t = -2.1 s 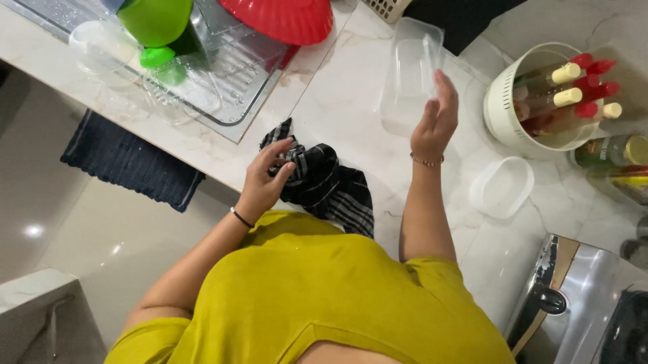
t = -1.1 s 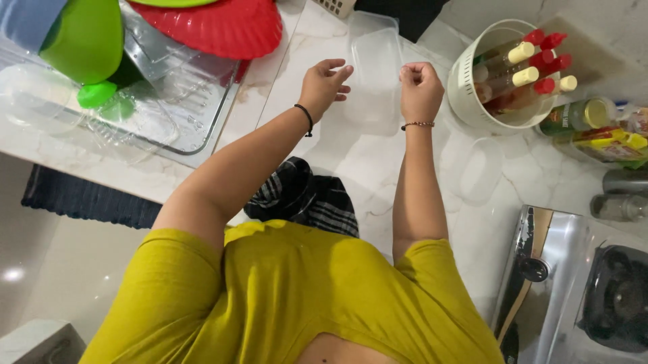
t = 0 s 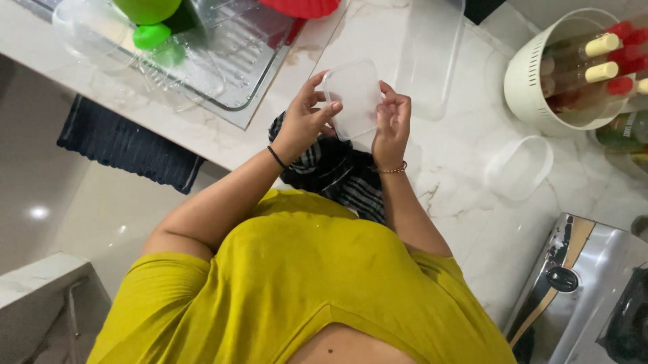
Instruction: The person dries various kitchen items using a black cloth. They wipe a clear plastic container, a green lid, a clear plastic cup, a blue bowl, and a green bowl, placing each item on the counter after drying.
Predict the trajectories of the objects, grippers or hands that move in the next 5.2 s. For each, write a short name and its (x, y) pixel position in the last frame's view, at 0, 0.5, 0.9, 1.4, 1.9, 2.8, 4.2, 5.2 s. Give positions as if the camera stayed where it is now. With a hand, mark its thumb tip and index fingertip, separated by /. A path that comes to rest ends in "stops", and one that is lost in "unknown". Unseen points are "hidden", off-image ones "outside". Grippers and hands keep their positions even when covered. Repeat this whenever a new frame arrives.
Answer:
long clear rectangular container: (429, 56) (429, 56) (420, 46) (416, 49) (416, 52) (413, 94) (405, 106) (421, 82)
small clear square container: (353, 98) (319, 116) (317, 119) (317, 118) (318, 119) (343, 34) (335, 60) (438, 66)
left hand: (339, 105)/(327, 72) (306, 116)/(299, 100) (305, 118)/(300, 101) (305, 117)/(301, 100) (305, 118)/(301, 101) (327, 24)/(336, 14) (321, 45)/(335, 50) (342, 121)/(333, 85)
right hand: (381, 105)/(383, 103) (355, 112)/(350, 102) (370, 71)/(398, 42) (367, 84)/(396, 50) (382, 84)/(403, 50) (452, 132)/(477, 115) (346, 101)/(364, 63) (458, 73)/(455, 66)

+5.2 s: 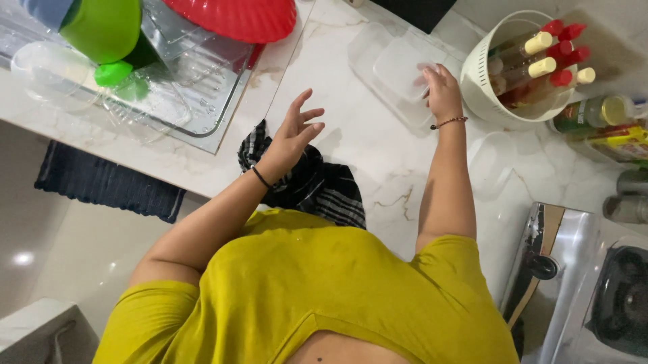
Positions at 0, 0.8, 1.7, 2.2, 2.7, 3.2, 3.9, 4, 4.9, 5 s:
black striped cloth: (309, 182) (309, 182) (298, 187) (301, 189) (325, 179) (303, 178) (256, 164) (258, 163) (268, 177) (259, 175)
small clear square container: (409, 65) (409, 49) hidden hidden hidden hidden hidden hidden hidden hidden
clear ribbed plastic container: (147, 104) (147, 104) (147, 104) (139, 106) (149, 96) (200, 115) (233, 129) (233, 134) (236, 145) (238, 145)
left hand: (319, 125)/(307, 91) (268, 178)/(258, 147) (161, 152)/(167, 118) (129, 139)/(123, 98) (101, 106)/(100, 73) (175, 128)/(174, 96) (212, 136)/(215, 105) (214, 138)/(224, 112) stops
right hand: (428, 69)/(425, 63) (392, 95)/(412, 54) (270, 190)/(283, 169) (280, 187)/(291, 178) (334, 180)/(347, 178) (311, 178)/(328, 170) (238, 155)/(256, 145) (220, 154)/(235, 139) (227, 164)/(232, 150) (232, 163)/(239, 147)

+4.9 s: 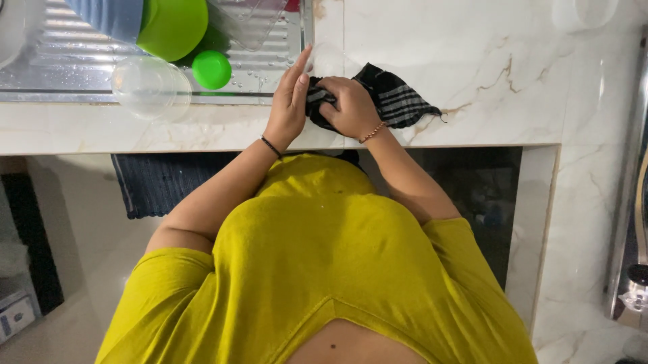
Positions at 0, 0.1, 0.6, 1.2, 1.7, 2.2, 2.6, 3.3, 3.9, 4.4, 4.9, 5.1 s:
black striped cloth: (370, 99) (363, 98) (369, 95) (363, 103) (376, 88) (358, 86) (372, 94) (376, 105) (370, 96) (363, 89) (392, 100) (366, 90)
clear ribbed plastic container: (329, 76) (331, 75) (328, 75) (314, 81) (323, 89) (320, 81) (323, 75) (299, 59) (294, 73) (306, 74) (307, 80) (307, 74)
left hand: (305, 76)/(307, 49) (307, 76)/(308, 49) (303, 76)/(307, 52) (294, 79)/(292, 48) (311, 83)/(296, 77) (305, 69)/(312, 70) (301, 71)/(308, 75) (274, 53)/(284, 56) (276, 71)/(284, 75) (290, 77)/(296, 68) (282, 75)/(292, 78) (288, 75)/(297, 75)
right hand: (325, 102)/(323, 86) (332, 96)/(333, 76) (338, 94)/(336, 78) (310, 123)/(313, 93) (368, 88)/(374, 56) (324, 96)/(322, 65) (364, 87)/(357, 54) (334, 130)/(319, 118) (327, 117)/(309, 88) (308, 112)/(302, 75) (360, 91)/(363, 76) (315, 115)/(315, 76)

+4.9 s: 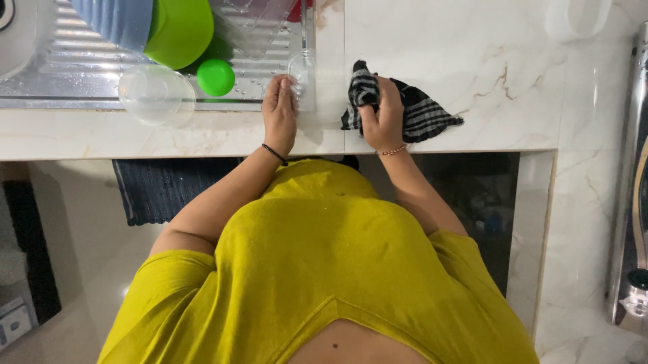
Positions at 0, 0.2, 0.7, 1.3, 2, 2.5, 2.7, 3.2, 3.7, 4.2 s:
black striped cloth: (393, 106) (368, 97) (399, 104) (375, 118) (362, 109) (374, 105) (366, 112) (362, 113) (361, 102) (349, 94)
clear ribbed plastic container: (309, 86) (309, 81) (326, 75) (332, 88) (321, 88) (318, 89) (319, 92) (308, 81) (308, 75) (314, 87)
left hand: (285, 81)/(294, 84) (290, 81)/(299, 82) (280, 68)/(292, 67) (324, 100)/(313, 51) (312, 105)/(306, 56) (336, 110)/(307, 56) (324, 113)/(303, 59) (317, 109)/(297, 51) (309, 105)/(298, 50) (298, 102)/(298, 53)
right hand: (361, 98)/(364, 83) (317, 120)/(318, 82) (391, 95)/(382, 84) (340, 135)/(342, 113) (355, 157)/(319, 108) (350, 151)/(333, 110) (372, 132)/(322, 108) (360, 155)/(323, 110) (339, 154)/(324, 101) (353, 98)/(345, 77)

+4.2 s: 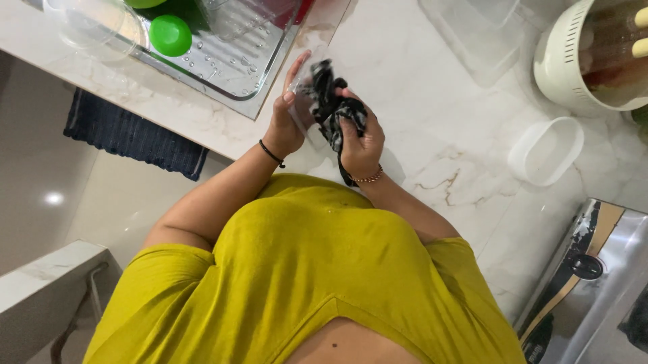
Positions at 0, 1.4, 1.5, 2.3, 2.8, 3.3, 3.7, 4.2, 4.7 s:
black striped cloth: (337, 111) (362, 86) (362, 92) (371, 90) (413, 133) (424, 189) (506, 181) (427, 163) (289, 167)
clear ribbed plastic container: (309, 89) (313, 103) (313, 103) (315, 102) (331, 102) (313, 109) (283, 68) (455, 119) (451, 127)
left hand: (290, 94)/(306, 52) (323, 128)/(317, 62) (324, 127)/(316, 63) (326, 125)/(314, 61) (338, 111)/(333, 58) (303, 91)/(321, 61) (231, 65)/(267, 26) (343, 168)/(367, 135) (331, 151)/(338, 124)
right hand: (338, 116)/(340, 95) (335, 102)/(330, 72) (340, 104)/(333, 77) (348, 119)/(335, 88) (416, 102)/(408, 70) (309, 184)/(307, 116) (321, 153)/(332, 124) (453, 141)/(456, 136) (457, 151)/(458, 132)

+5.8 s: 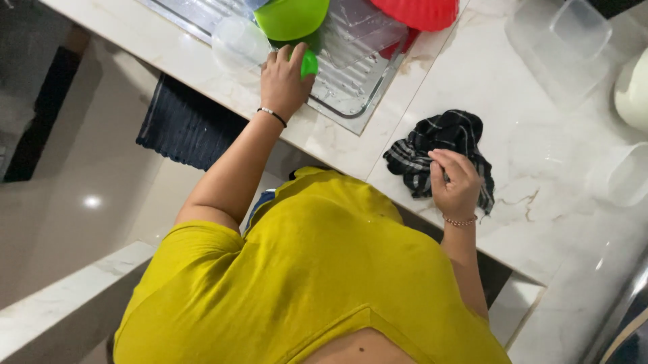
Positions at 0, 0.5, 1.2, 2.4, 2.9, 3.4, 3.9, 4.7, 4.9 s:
black striped cloth: (440, 157) (457, 194) (493, 191) (473, 195) (518, 212) (484, 194) (485, 195) (516, 210) (512, 209)
small round green lid: (303, 64) (332, 90) (405, 111) (425, 135) (423, 142) (421, 148) (426, 148) (420, 117) (417, 109)
left hand: (311, 77)/(304, 44) (308, 68)/(341, 68) (384, 86)/(405, 99) (393, 113)/(395, 115) (380, 129)/(379, 134) (393, 137)/(395, 138) (396, 132)/(396, 138) (393, 109)/(398, 111) (384, 103)/(390, 104)
right hand: (435, 160)/(433, 153) (439, 163)/(450, 162) (360, 150)/(387, 126) (431, 139)/(443, 126) (398, 129)/(413, 117) (439, 120)/(424, 124) (445, 129)/(424, 131) (426, 116)/(441, 106) (404, 128)/(414, 113)

